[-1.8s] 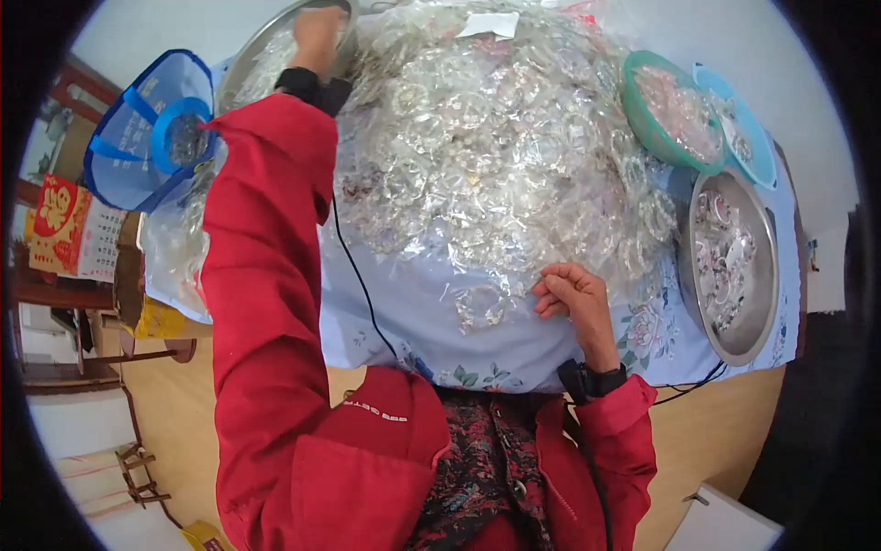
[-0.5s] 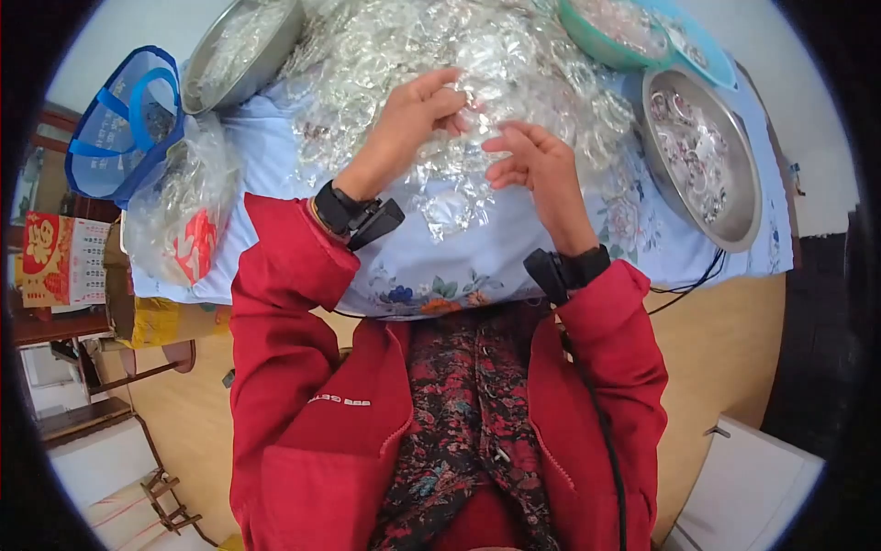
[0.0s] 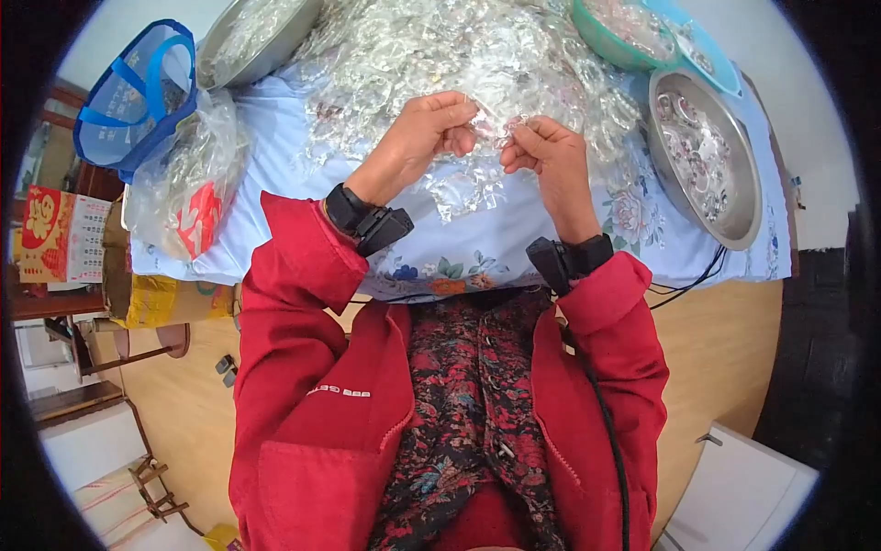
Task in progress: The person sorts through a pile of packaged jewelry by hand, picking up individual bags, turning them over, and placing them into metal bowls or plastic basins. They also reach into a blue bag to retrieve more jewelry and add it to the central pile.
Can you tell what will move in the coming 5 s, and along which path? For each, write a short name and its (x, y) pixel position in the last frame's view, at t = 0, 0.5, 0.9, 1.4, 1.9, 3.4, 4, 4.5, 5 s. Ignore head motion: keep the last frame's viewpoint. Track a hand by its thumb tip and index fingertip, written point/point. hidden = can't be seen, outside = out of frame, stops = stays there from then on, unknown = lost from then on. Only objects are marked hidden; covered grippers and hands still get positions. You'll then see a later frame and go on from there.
clear bag with silver bracelet: (491, 124) (475, 126) (484, 143) (454, 130) (321, 117) hidden hidden hidden hidden
clear bag with silver bangle: (465, 191) (465, 191) (465, 191) (465, 191) (465, 191) (465, 191) (465, 191) (464, 165) (468, 161)
left hand: (471, 105)/(475, 118) (464, 103)/(480, 95) (459, 121)/(466, 136) (429, 109)/(435, 113) (313, 62)/(323, 63) (380, 160)/(382, 147) (420, 167)/(420, 147) (444, 164)/(438, 171) (443, 150)/(450, 162)
right hand: (520, 125)/(508, 134) (513, 134)/(502, 131) (512, 135)/(511, 127) (499, 130)/(496, 119) (501, 174)/(498, 161) (493, 190)/(491, 168) (488, 200)/(478, 171) (497, 159)/(492, 154) (493, 149)/(482, 157)

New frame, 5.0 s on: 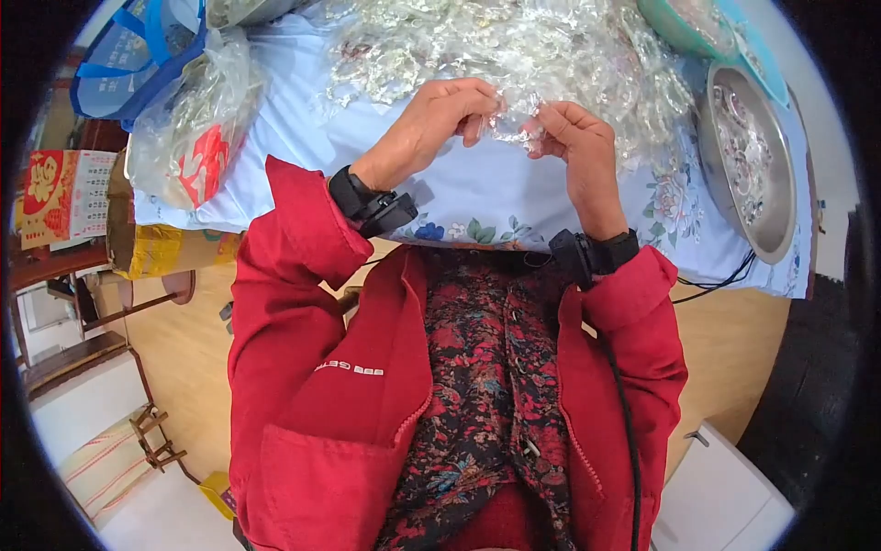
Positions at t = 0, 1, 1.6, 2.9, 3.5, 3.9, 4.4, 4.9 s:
clear bag with dark-beaded bracelet: hidden hidden hidden (603, 72) (601, 98) (592, 82) (572, 48) (642, 73)
left hand: (492, 101)/(498, 115) outside outside (573, 48)/(579, 56) (591, 63)/(590, 63) (576, 50)/(580, 52) (539, 22)/(540, 18) (624, 58)/(625, 55)
right hand: (548, 108)/(533, 115) (551, 131)/(541, 130) (559, 132)/(550, 130) (636, 78)/(624, 74) (641, 98)/(622, 89) (631, 80)/(617, 79) (609, 43)/(590, 46) (670, 106)/(665, 83)

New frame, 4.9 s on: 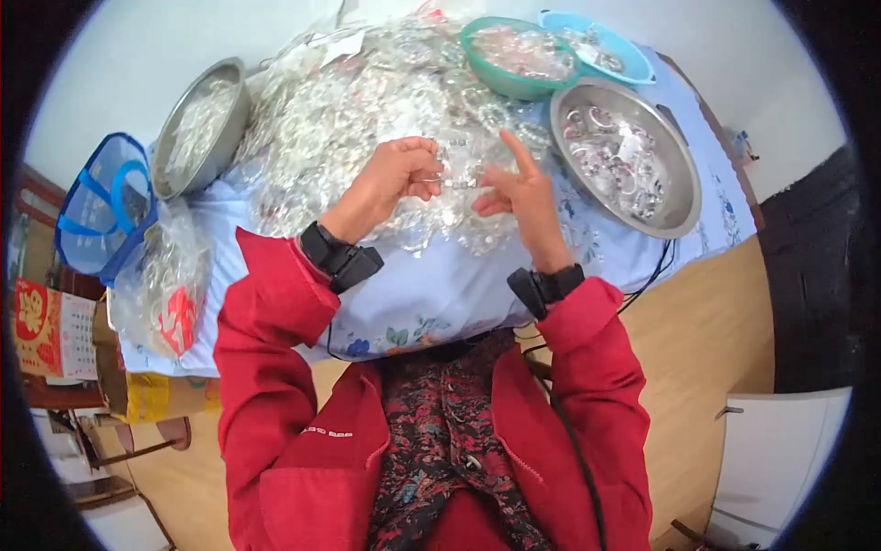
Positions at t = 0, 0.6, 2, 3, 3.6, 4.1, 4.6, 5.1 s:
clear bag with dark-beaded bracelet: (460, 160) (500, 132) hidden hidden hidden hidden hidden hidden
clear bag with silver jewelry: hidden hidden (464, 168) (463, 203) (450, 216) stops
left hand: (440, 157)/(442, 153) (493, 116)/(496, 110) (444, 160)/(449, 162) (452, 212)/(454, 211) (443, 219)/(442, 223) (437, 212)/(439, 217) (437, 212)/(435, 222) (431, 216)/(425, 234)
right hand: (491, 173)/(491, 152) (529, 198)/(528, 183) (506, 197)/(498, 187) (482, 208)/(474, 211) (468, 225)/(464, 227) (473, 221)/(470, 212) stops

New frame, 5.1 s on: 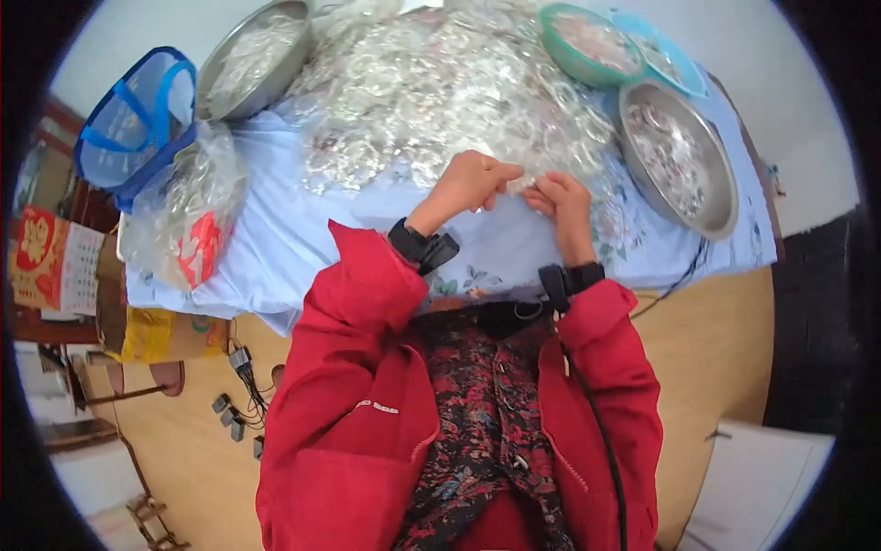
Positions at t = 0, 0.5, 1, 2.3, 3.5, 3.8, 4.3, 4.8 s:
clear bag with pink bracelet: hidden hidden (449, 50) (505, 136) (618, 184) (600, 165) (611, 168) (613, 166)
left hand: (512, 168)/(501, 185) (447, 23)/(445, 13) (444, 40)/(451, 33) (485, 133)/(489, 136) (582, 132)/(580, 130) (544, 103)/(543, 99) (612, 125)/(609, 122) (581, 110)/(584, 108)
right hand: (545, 178)/(541, 176) (540, 175)/(540, 173) (539, 100)/(538, 97) (532, 120)/(515, 128) (629, 183)/(626, 186) (608, 168)/(605, 168) (614, 174)/(612, 170) (619, 174)/(616, 171)

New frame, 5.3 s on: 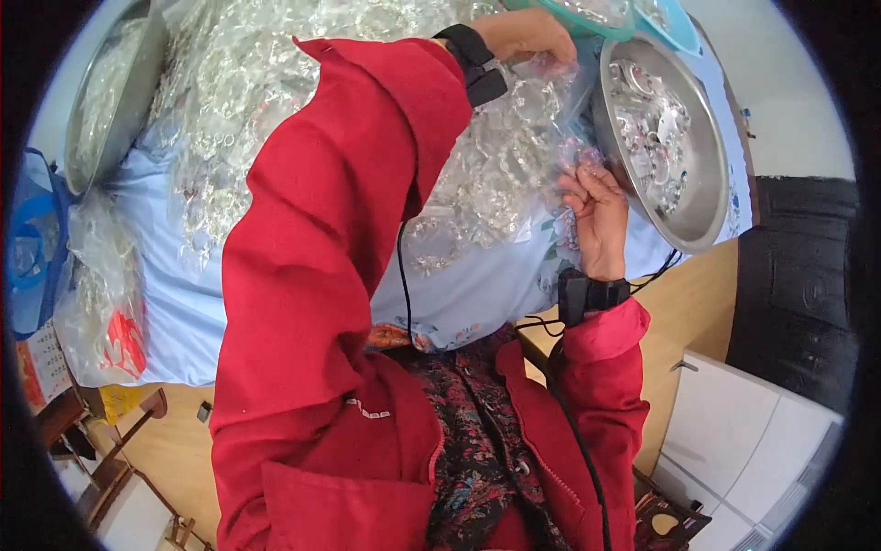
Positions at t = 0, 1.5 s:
clear bag with pink bracelet: (581, 156) (502, 71)
clear bag with purple bracelet: (553, 72) (371, 67)
left hand: (559, 60)/(567, 61) (321, 76)/(326, 27)
right hand: (585, 170)/(581, 161) (511, 94)/(506, 70)

